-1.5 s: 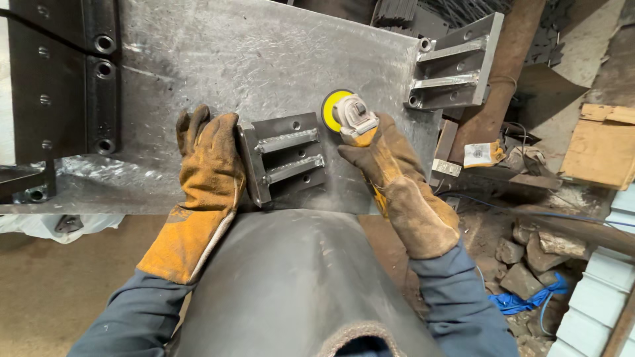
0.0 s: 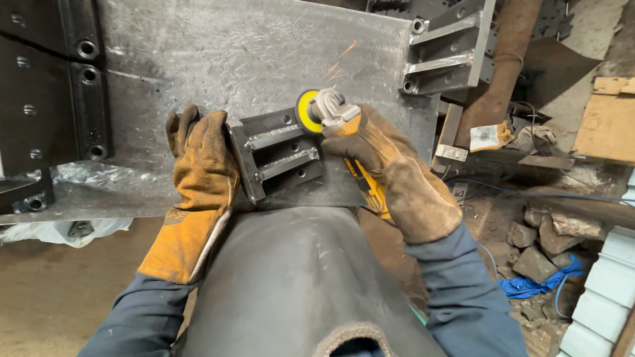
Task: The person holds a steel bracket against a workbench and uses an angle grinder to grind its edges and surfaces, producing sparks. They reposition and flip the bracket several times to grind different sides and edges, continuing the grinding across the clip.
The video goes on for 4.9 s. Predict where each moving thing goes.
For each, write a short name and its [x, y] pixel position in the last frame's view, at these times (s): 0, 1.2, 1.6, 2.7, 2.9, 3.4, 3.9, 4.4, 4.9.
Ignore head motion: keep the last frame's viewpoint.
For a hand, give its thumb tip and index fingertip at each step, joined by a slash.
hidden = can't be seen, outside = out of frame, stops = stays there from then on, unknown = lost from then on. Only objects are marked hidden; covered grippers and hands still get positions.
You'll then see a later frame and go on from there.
ribbed steel bracket: [275, 156] [272, 148] [273, 149] [274, 149] [272, 149] [272, 148] [274, 151] [276, 141] [261, 129]
yellow angle grinder: [349, 142] [360, 206] [354, 209] [370, 208] [357, 210] [351, 210] [397, 189] [411, 182] [354, 159]
left hand: [227, 125]/[223, 102] [231, 127]/[225, 100] [236, 132]/[223, 98] [235, 130]/[225, 96] [236, 127]/[223, 98] [237, 133]/[225, 101] [273, 207]/[218, 136] [238, 123]/[263, 96] [338, 204]/[347, 175]
right hand: [334, 148]/[344, 111] [349, 216]/[354, 177] [372, 196]/[354, 170] [415, 220]/[371, 194] [412, 221]/[367, 196] [405, 208]/[369, 192] [390, 179]/[395, 160] [399, 220]/[386, 172] [337, 181]/[342, 145]

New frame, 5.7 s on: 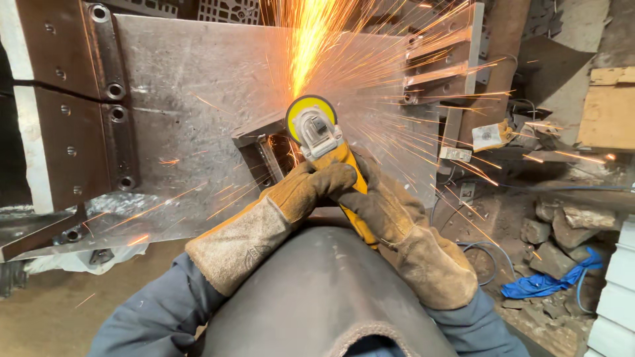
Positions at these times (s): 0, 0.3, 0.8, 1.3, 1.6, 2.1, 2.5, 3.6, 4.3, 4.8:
left hand: [346, 188]/[355, 180] [341, 176]/[344, 179] [347, 175]/[358, 174] [345, 175]/[354, 183] [338, 182]/[347, 181] [337, 184]/[344, 180] [339, 186]/[349, 180] [337, 195]/[347, 183] [336, 192]/[350, 182] [331, 201]/[349, 187]
right hand: [335, 198]/[337, 152] [338, 198]/[343, 149] [336, 198]/[344, 153] [334, 197]/[340, 150] [332, 198]/[339, 150] [329, 198]/[326, 149] [329, 197]/[333, 150] [331, 199]/[345, 147] [323, 195]/[323, 149] [321, 194]/[327, 146]

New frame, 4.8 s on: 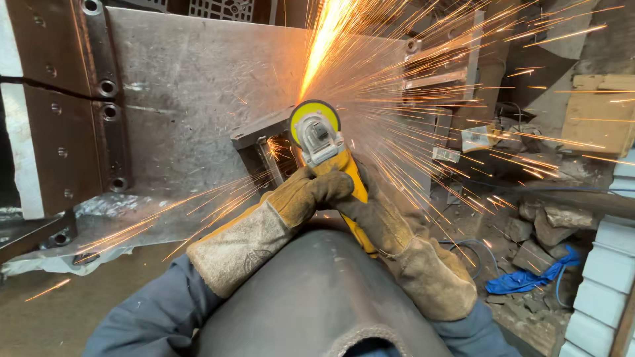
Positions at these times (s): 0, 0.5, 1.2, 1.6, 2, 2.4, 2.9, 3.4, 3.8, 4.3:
yellow angle grinder: [335, 169] [332, 166] [335, 169] [333, 170] [335, 170] [356, 162] [330, 160] [358, 161] [325, 162] [356, 164]
left hand: [330, 203]/[348, 190] [333, 194]/[349, 181] [335, 202]/[352, 181] [339, 183]/[349, 177] [329, 195]/[354, 181] [351, 185]/[370, 168] [339, 174]/[340, 175] [354, 181]/[372, 168] [334, 181]/[342, 177] [360, 178]/[366, 181]
right hand: [322, 198]/[328, 149] [328, 202]/[333, 153] [323, 195]/[332, 152] [326, 203]/[335, 157] [333, 202]/[342, 155] [352, 195]/[359, 150] [329, 193]/[334, 144] [353, 191]/[358, 147] [324, 195]/[331, 145] [351, 196]/[350, 154]

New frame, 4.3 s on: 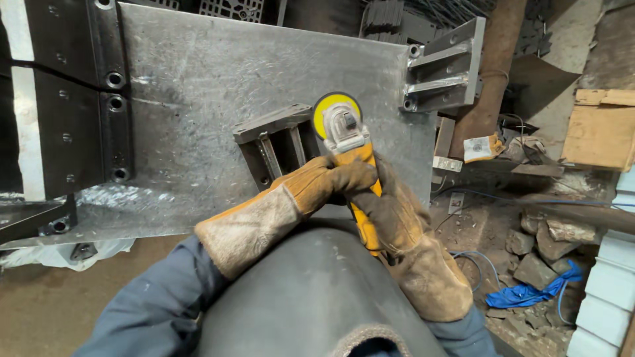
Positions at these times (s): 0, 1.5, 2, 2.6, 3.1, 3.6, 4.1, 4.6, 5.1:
yellow angle grinder: [356, 164] [302, 171] [313, 171] [312, 171] [310, 169] [304, 167] [311, 156] [296, 162] [292, 171]
left hand: [359, 177]/[366, 181] [308, 188]/[322, 178] [322, 188]/[336, 181] [323, 188]/[335, 180] [321, 188]/[332, 183] [315, 183]/[326, 180] [315, 171]/[326, 182] [295, 174]/[309, 173] [286, 192]/[305, 189]
right hand: [350, 195]/[351, 153] [288, 203]/[298, 150] [305, 201]/[317, 150] [282, 198]/[288, 144] [281, 198]/[286, 144] [296, 194]/[308, 146] [304, 189]/[317, 144] [286, 192]/[300, 151] [282, 204]/[303, 157]

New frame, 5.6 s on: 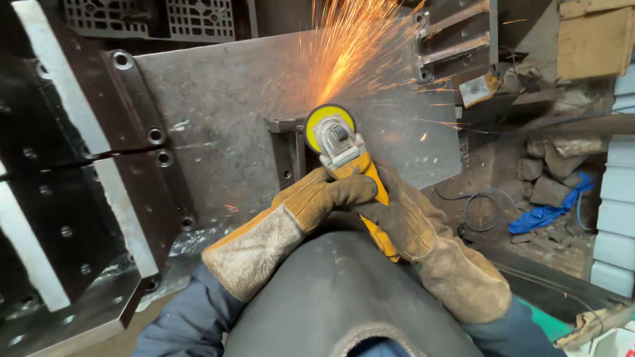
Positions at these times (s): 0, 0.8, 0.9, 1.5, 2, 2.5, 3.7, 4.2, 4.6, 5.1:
ribbed steel bracket: [302, 151] [302, 151] [302, 151] [302, 151] [302, 151] [302, 151] [307, 145] [318, 162] stops
yellow angle grinder: [355, 174] [348, 173] [349, 173] [343, 171] [345, 157] [348, 161] [487, 200] [434, 170] [394, 171] [381, 180]
left hand: [360, 197]/[367, 191] [352, 210]/[368, 197] [354, 201]/[364, 195] [351, 195]/[361, 181] [356, 185]/[368, 169] [355, 190]/[370, 177] [307, 125]/[291, 113] [380, 206]/[357, 196] [415, 187]/[409, 178] [405, 196]/[395, 183]
right hand: [355, 208]/[358, 160] [347, 207]/[345, 163] [349, 206]/[347, 162] [338, 203]/[343, 153] [347, 192]/[355, 142] [342, 191]/[351, 143] [486, 235]/[456, 190] [425, 200]/[409, 158] [386, 205]/[366, 162] [416, 214]/[406, 172]

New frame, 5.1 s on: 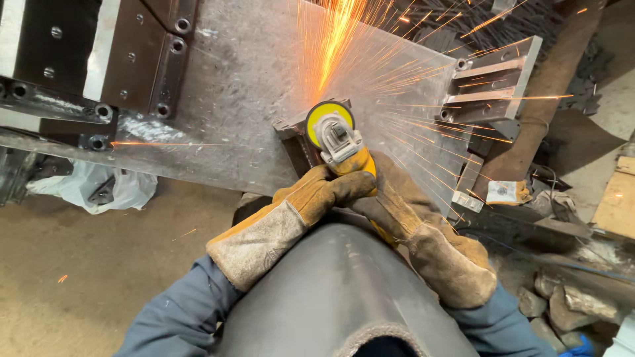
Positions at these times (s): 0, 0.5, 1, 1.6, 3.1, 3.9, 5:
yellow angle grinder: [354, 168] [349, 168] [347, 166] [349, 165] [347, 163] [404, 168] [375, 161]
left hand: [366, 183]/[367, 180] [351, 196]/[361, 182] [353, 189]/[351, 184] [353, 189]/[357, 186] [353, 183]/[358, 176] [269, 151]/[262, 116] [268, 124]/[284, 110]
right hand: [372, 220]/[385, 180] [342, 198]/[354, 157] [350, 199]/[365, 161] [333, 190]/[346, 152] [335, 186]/[346, 149] [383, 188]/[386, 152] [348, 178]/[365, 152]

